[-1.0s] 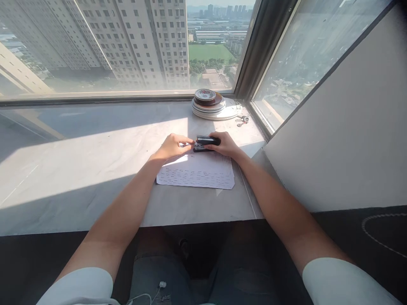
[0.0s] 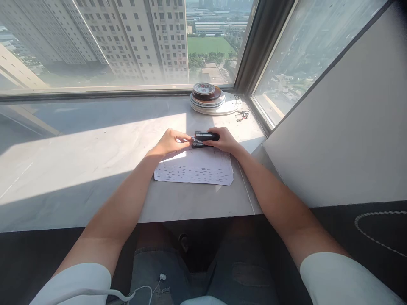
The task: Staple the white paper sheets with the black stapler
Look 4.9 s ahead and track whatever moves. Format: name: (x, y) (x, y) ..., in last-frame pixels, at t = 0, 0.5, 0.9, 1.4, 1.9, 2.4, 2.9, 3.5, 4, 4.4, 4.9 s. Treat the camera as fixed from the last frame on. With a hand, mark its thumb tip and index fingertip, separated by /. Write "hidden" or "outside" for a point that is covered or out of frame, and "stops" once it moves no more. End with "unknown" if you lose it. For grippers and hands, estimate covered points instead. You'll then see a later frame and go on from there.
black stapler: (205, 139) (205, 139) (205, 138) (203, 143) (204, 145) (247, 148) (234, 155) (229, 153) stops
white handwritten paper sheets: (194, 165) (194, 165) (194, 165) (194, 165) (190, 165) (185, 164) (188, 164) (188, 164) (189, 164) stops
right hand: (203, 143)/(208, 140) (203, 143)/(207, 140) (203, 143)/(207, 140) (201, 147)/(204, 141) (199, 149)/(199, 142) (241, 147)/(243, 144) (230, 141)/(236, 155) (232, 143)/(233, 155) (233, 143)/(235, 154) (231, 143)/(233, 155) (223, 145)/(227, 158)

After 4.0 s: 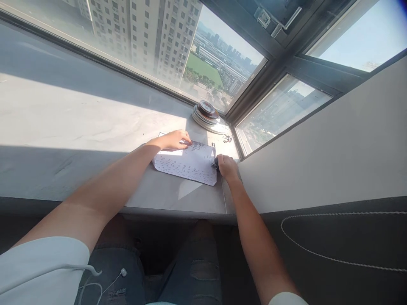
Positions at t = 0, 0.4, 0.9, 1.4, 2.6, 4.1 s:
black stapler: (217, 163) (216, 162) (217, 162) (216, 163) (218, 162) (160, 149)
white handwritten paper sheets: (187, 162) (187, 161) (187, 160) (186, 159) (203, 168) (144, 161)
left hand: (188, 147)/(192, 146) (188, 147)/(192, 147) (189, 147)/(193, 147) (188, 147)/(192, 146) (169, 105)/(174, 113) (116, 129)/(103, 141)
right hand: (221, 157)/(221, 165) (220, 156)/(219, 166) (214, 155)/(213, 167) (222, 152)/(219, 163) (226, 155)/(221, 154) (169, 139)/(170, 128)

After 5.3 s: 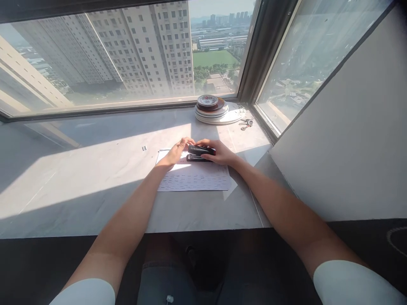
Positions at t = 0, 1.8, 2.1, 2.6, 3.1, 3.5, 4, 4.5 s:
black stapler: (200, 153) (200, 142) (197, 143) (195, 145) (201, 148) (196, 165) stops
thin strip of staples: hidden hidden hidden hidden hidden (185, 148) (195, 145) (197, 147)
right hand: (202, 157)/(195, 147) (209, 145)/(195, 142) (205, 146)/(191, 146) (203, 147)/(190, 146) (200, 151)/(198, 145) (196, 163)/(194, 162) (199, 147)/(196, 143) (197, 150)/(200, 151)

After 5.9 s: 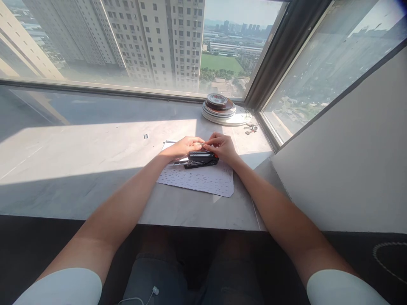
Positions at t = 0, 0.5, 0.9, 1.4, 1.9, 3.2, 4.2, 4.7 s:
left hand: (205, 148)/(209, 147) (205, 147)/(209, 146) (204, 145)/(202, 142) (205, 147)/(202, 144) (205, 150)/(203, 147) (205, 152)/(203, 149) (207, 146)/(204, 144) (207, 146)/(204, 144)

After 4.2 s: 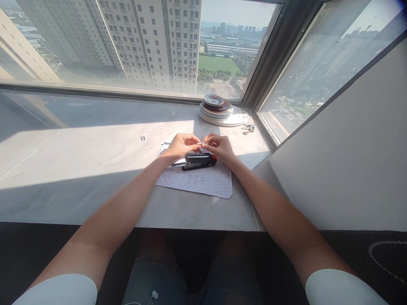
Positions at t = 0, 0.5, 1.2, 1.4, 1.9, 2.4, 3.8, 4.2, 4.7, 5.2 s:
short strip of staples: (142, 138) (142, 138) (142, 138) (142, 138) (142, 138) (142, 138) (142, 138) (148, 138) (174, 141) (180, 154)
thin strip of staples: (202, 144) (202, 143) (202, 144) (202, 144) (202, 145) (190, 132) (122, 134) hidden hidden hidden
left hand: (204, 147)/(202, 145) (204, 147)/(201, 145) (204, 148)/(201, 146) (204, 148)/(201, 146) (204, 148)/(201, 147) (191, 131)/(190, 133) (130, 135)/(128, 139) (149, 139)/(144, 140) (176, 142)/(173, 149) (179, 154)/(172, 157)
right hand: (202, 146)/(203, 146) (203, 146)/(203, 146) (203, 148)/(204, 148) (202, 148)/(205, 148) (202, 148)/(205, 147) (204, 139)/(204, 144) (202, 141)/(203, 151) (206, 138)/(204, 151) (196, 162)/(192, 154) (196, 159)/(194, 152)

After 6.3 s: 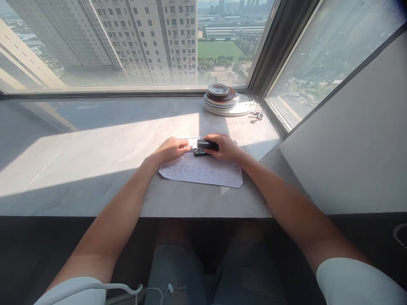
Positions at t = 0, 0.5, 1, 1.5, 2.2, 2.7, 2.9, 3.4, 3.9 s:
short strip of staples: (191, 148) (193, 155) (193, 158) (197, 162) (194, 169) (196, 158) (189, 148) stops
left hand: (189, 149)/(181, 153) (191, 152)/(189, 150) (193, 158)/(194, 159) (193, 162)/(195, 165) (198, 167)/(195, 168) (194, 160)/(195, 160) (187, 149)/(186, 149) (189, 150)/(190, 151) (188, 150)/(189, 150)

